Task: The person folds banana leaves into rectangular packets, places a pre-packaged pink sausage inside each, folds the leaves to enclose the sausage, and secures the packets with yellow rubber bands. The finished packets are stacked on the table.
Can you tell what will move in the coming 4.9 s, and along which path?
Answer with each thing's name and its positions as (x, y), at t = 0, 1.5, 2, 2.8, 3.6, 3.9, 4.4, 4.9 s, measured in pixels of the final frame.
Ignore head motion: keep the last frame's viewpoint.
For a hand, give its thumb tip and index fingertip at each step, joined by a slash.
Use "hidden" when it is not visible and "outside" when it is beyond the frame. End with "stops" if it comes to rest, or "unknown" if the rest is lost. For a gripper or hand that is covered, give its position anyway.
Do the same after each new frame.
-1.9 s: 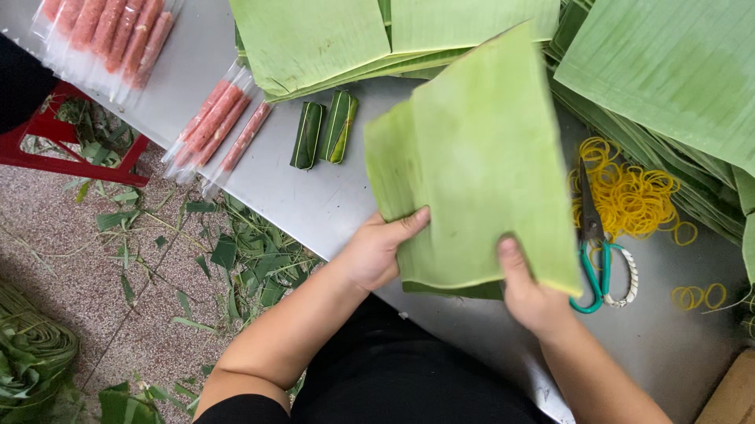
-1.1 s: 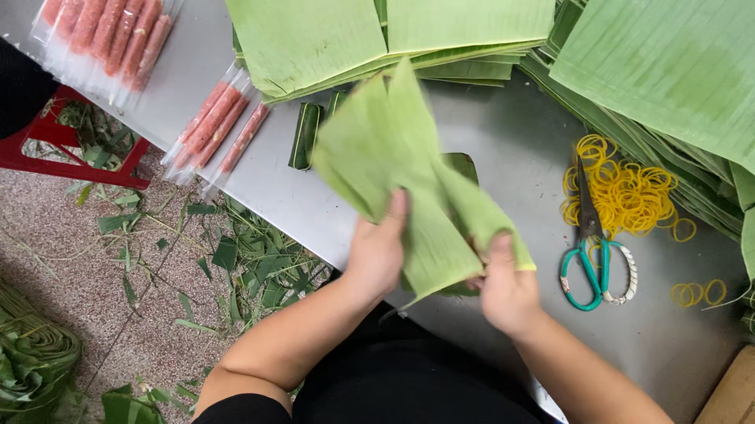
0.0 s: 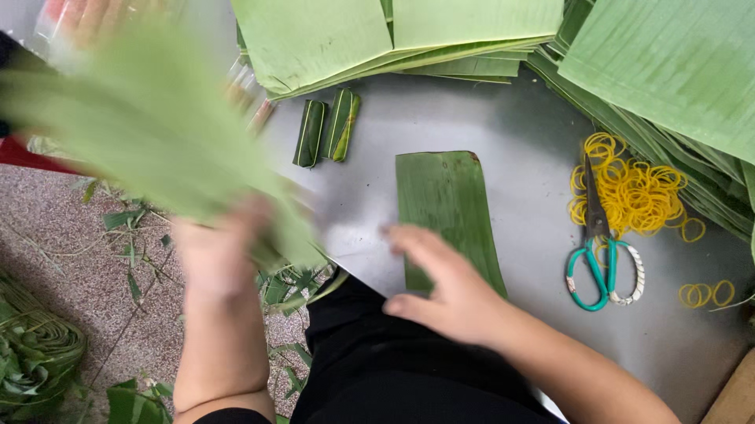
dark green banana leaf wrapper: (447, 218) (447, 218) (447, 218) (447, 218) (447, 218) (450, 235) (451, 221) (454, 200)
pink sausage in plastic sleeve: (261, 117) (260, 120) (434, 239) (455, 251) hidden hidden hidden hidden
left hand: (258, 198)/(263, 176) (261, 133)/(248, 112) (412, 231)/(424, 218) (441, 292)/(443, 257) (441, 234)/(432, 218) (436, 304)/(447, 285) (434, 289)/(442, 253) (441, 222)/(439, 197)
right hand: (398, 305)/(390, 240) (448, 270)/(423, 247) (466, 258)/(458, 245) (480, 282)/(473, 250) (464, 235)/(462, 216) (467, 231)/(456, 207) (467, 306)/(458, 231) (462, 256)/(460, 228)

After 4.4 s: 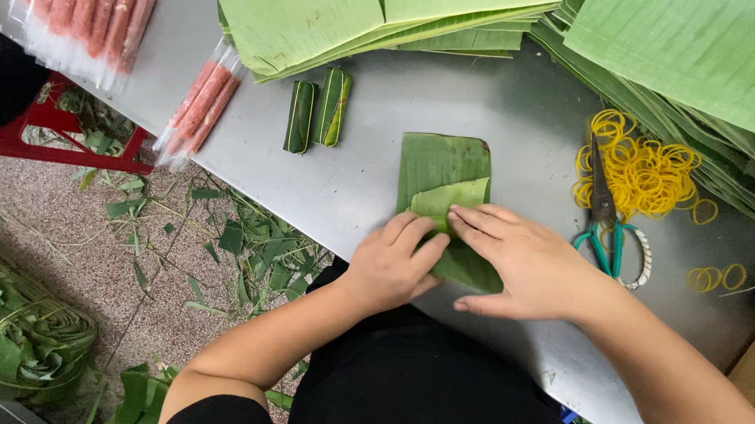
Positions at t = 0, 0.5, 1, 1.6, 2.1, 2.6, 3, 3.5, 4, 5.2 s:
dark green banana leaf wrapper: (448, 206) (449, 185) (445, 178) (438, 158) (427, 226) (447, 239) (440, 236) (450, 252) (459, 265) (471, 257)
light green leaf lining pieces: (446, 207) (459, 188) hidden hidden hidden hidden hidden hidden hidden hidden
left hand: (432, 276)/(439, 239) (438, 207)/(436, 182) (441, 209)/(442, 187) (430, 178)/(433, 133) (430, 242)/(447, 212) (434, 265)/(452, 185) (443, 262)/(446, 208) (431, 246)/(469, 291) (442, 311)/(470, 221) (459, 315)/(471, 206)
right hand: (466, 293)/(456, 216) (461, 242)/(458, 213) (460, 221)/(456, 197) (451, 183)/(453, 143) (449, 245)/(457, 190) (450, 285)/(464, 213) (452, 259)/(445, 221) (444, 260)/(444, 248) (489, 229)/(472, 227) (661, 182)/(663, 183)

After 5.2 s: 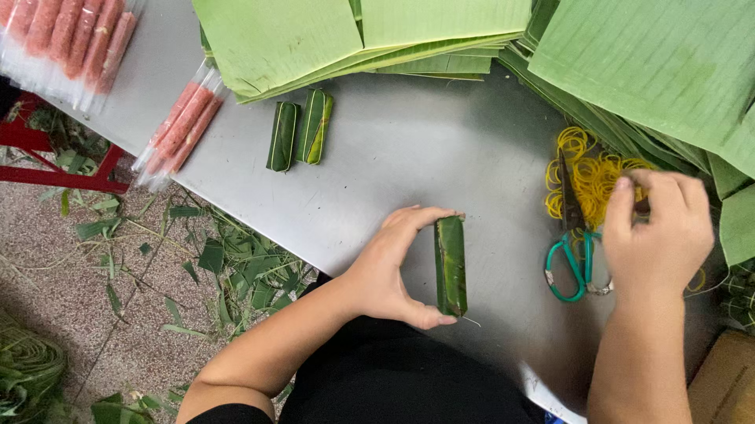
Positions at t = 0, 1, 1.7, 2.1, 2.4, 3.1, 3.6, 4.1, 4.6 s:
dark green banana leaf wrapper: (451, 266) (435, 237) (427, 237) (437, 257) (405, 269) (268, 138) stops
yellow rubber band: (631, 188) (426, 233) (429, 238) (456, 261) (410, 270) (278, 137) stops
green ribbed banana leaf wrapper: (631, 68) (631, 68) (631, 68) (631, 68) (631, 68) (627, 52) (468, 129) (481, 148) (439, 174)
small triangular leaf scrap: hidden hidden hidden hidden hidden hidden hidden (331, 115) (159, 89)
left hand: (444, 323)/(450, 216) (426, 266)/(454, 204) (440, 284)/(413, 190) (435, 311)/(448, 205) (393, 323)/(422, 220) (391, 207)/(395, 181) (371, 145)/(376, 144) (238, 168)/(262, 171) (382, 193)/(397, 183)
right hand: (624, 188)/(626, 189) (438, 285)/(442, 274) (448, 270)/(425, 248) (463, 241)/(445, 222) (459, 231)/(444, 237) (616, 93)/(573, 90) (464, 213)/(453, 215) (520, 191)/(506, 174) (481, 218)/(474, 198)

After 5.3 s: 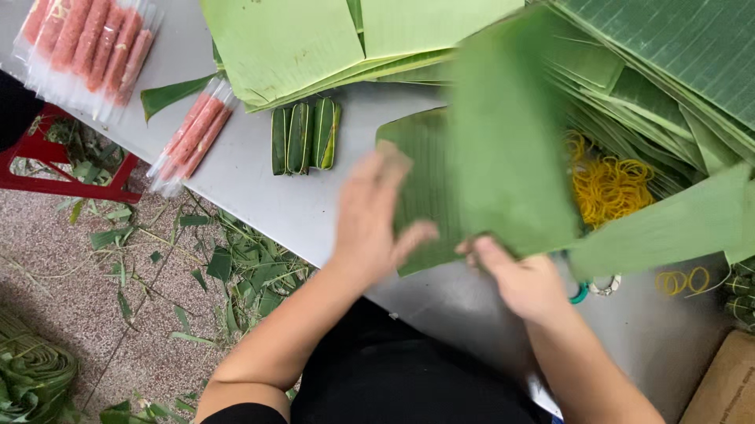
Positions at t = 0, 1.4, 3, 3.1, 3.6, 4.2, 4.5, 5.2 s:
green ribbed banana leaf wrapper: (419, 188) (417, 174) (422, 207) stops
bunch of green leaf strips: (510, 141) (426, 203) (333, 148) (330, 138) (331, 187) (408, 230) (405, 270) (438, 187)
large rounded pale banana leaf: hidden hidden (468, 1) (481, 34) (431, 86) (446, 39) stops
left hand: (430, 229)/(424, 180) (408, 239)/(419, 211) (341, 179)/(373, 154) (314, 161)/(365, 134) (328, 169)/(341, 152) (397, 217)/(412, 211) (394, 223)/(417, 227) (309, 186)/(300, 162)
right hand: (484, 243)/(474, 242) (453, 223)/(462, 215) outside (499, 71)/(498, 55) (493, 123)/(479, 144) (409, 207)/(404, 167) (418, 330)/(396, 266) (441, 228)/(425, 207)

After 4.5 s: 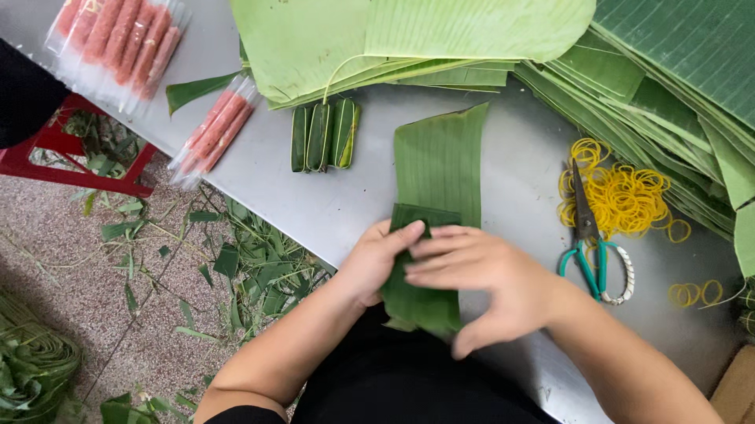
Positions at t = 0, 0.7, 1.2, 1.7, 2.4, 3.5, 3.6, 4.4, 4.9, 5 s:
green ribbed banana leaf wrapper: (439, 183) (439, 183) (439, 183) (439, 183) (439, 183) (461, 209) (464, 211) (470, 209) (467, 195) (467, 187)
bunch of green leaf strips: (422, 265) (459, 184) (446, 201) (450, 210) (448, 206) (443, 244) (443, 243) hidden hidden hidden
pink sausage in plastic sleeve: (226, 139) (226, 139) (239, 134) (439, 243) (444, 234) (418, 257) (417, 256) hidden hidden hidden
left hand: (412, 219)/(434, 225) (330, 179)/(323, 156) (270, 144)/(253, 130) (403, 238)/(409, 240) (438, 249)/(436, 225) (426, 311)/(434, 296) (427, 303)/(436, 287) (440, 255)/(442, 234) (442, 233)/(444, 204) (440, 225)/(442, 191)
right hand: (437, 324)/(417, 260) (460, 225)/(447, 203) (435, 259)/(418, 230) (469, 246)/(473, 262) (456, 252)/(455, 229) (455, 271)/(449, 247) (456, 284)/(451, 256) (455, 260)/(458, 237) (460, 237)/(462, 211) (463, 229)/(461, 203)

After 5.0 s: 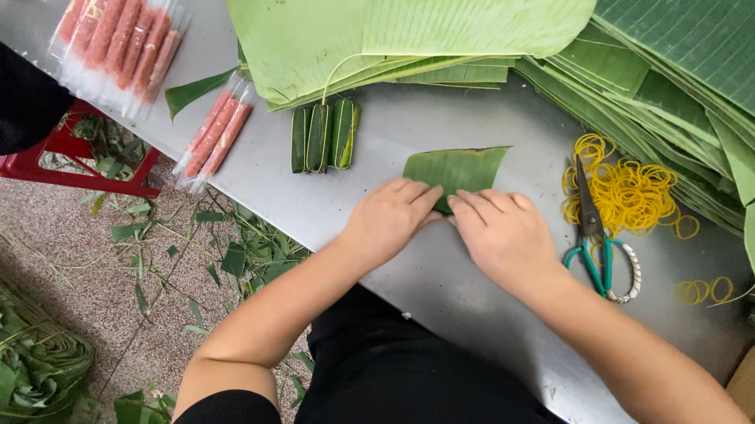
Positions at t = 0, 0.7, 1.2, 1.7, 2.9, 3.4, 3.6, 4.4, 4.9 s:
green ribbed banana leaf wrapper: (451, 183) (446, 243) (436, 233) (443, 247) (473, 276) (464, 273) (465, 270) (435, 215) (403, 186)
yellow rubber band: hidden hidden hidden hidden hidden hidden (630, 194) (445, 250) (445, 244)
left hand: (436, 222)/(437, 188) (453, 264)/(461, 224) (446, 261)/(440, 214) (443, 286)/(445, 216) (453, 312)/(478, 235) (457, 313)/(462, 228) (460, 311)/(460, 224) (442, 272)/(425, 177) (435, 238)/(397, 155)
right hand: (458, 226)/(455, 199) (469, 249)/(462, 192) (440, 284)/(435, 237) (444, 292)/(444, 236) (486, 240)/(473, 240) (608, 188)/(616, 186) (626, 203)/(629, 200) (467, 305)/(468, 298) (535, 298)/(481, 308)

